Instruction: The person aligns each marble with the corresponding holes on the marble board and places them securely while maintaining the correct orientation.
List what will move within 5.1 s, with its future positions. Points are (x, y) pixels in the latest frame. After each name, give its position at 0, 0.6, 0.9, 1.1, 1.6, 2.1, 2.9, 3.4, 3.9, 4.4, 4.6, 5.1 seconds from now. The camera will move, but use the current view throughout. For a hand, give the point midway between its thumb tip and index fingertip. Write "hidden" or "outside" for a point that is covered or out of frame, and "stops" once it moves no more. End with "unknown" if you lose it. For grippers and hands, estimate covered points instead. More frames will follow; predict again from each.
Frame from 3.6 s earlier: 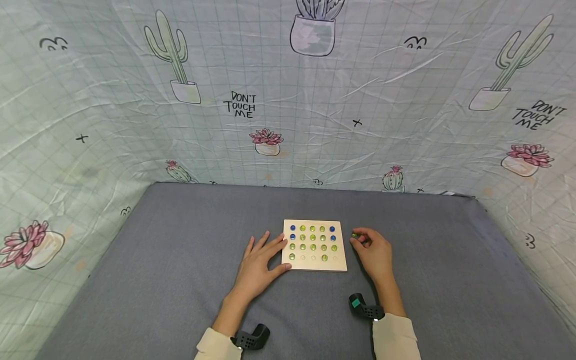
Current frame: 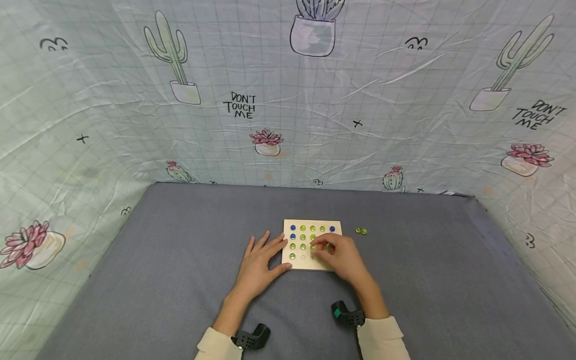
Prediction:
green glass marble: (313, 247) (307, 253) (305, 255) stops
right hand: (310, 250) (304, 255) (302, 257) (300, 258) (300, 259) (300, 259) (307, 253) (318, 248) (326, 242) (340, 235) (344, 233) (352, 233)

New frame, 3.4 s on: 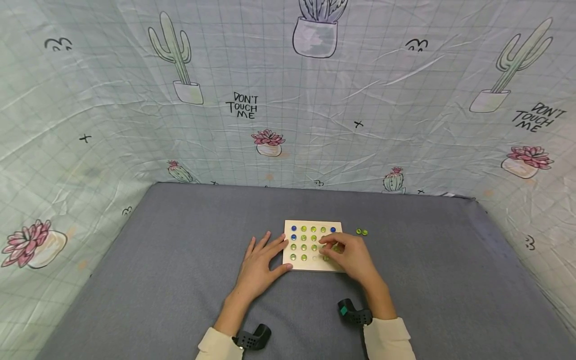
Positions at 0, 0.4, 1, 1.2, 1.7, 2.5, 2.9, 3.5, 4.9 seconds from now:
green glass marble: (359, 231) (359, 231) (359, 231) (359, 231) (359, 231) (355, 235) (353, 237) (351, 239) (331, 241)
right hand: (319, 248) (327, 243) (341, 236) (345, 234) (352, 234) (352, 237) (352, 239) (351, 240) (328, 244)

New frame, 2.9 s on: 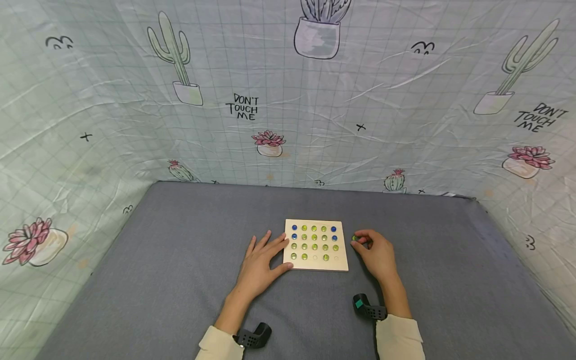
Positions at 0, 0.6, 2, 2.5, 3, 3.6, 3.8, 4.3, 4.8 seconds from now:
green glass marble: (354, 238) (352, 240) (332, 241) (322, 248) (317, 252) (315, 254) stops
right hand: (352, 239) (351, 241) (329, 244) (320, 250) (315, 254) stops

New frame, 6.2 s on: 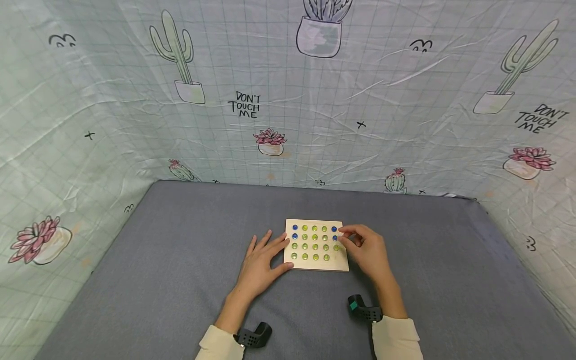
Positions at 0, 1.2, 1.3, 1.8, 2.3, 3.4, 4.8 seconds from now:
green glass marble: (366, 231) (366, 231) (366, 231) (366, 231) (365, 234) (365, 235) (350, 243)
right hand: (338, 236) (365, 232) (366, 232) (365, 233) (364, 235) (363, 235) (348, 243)

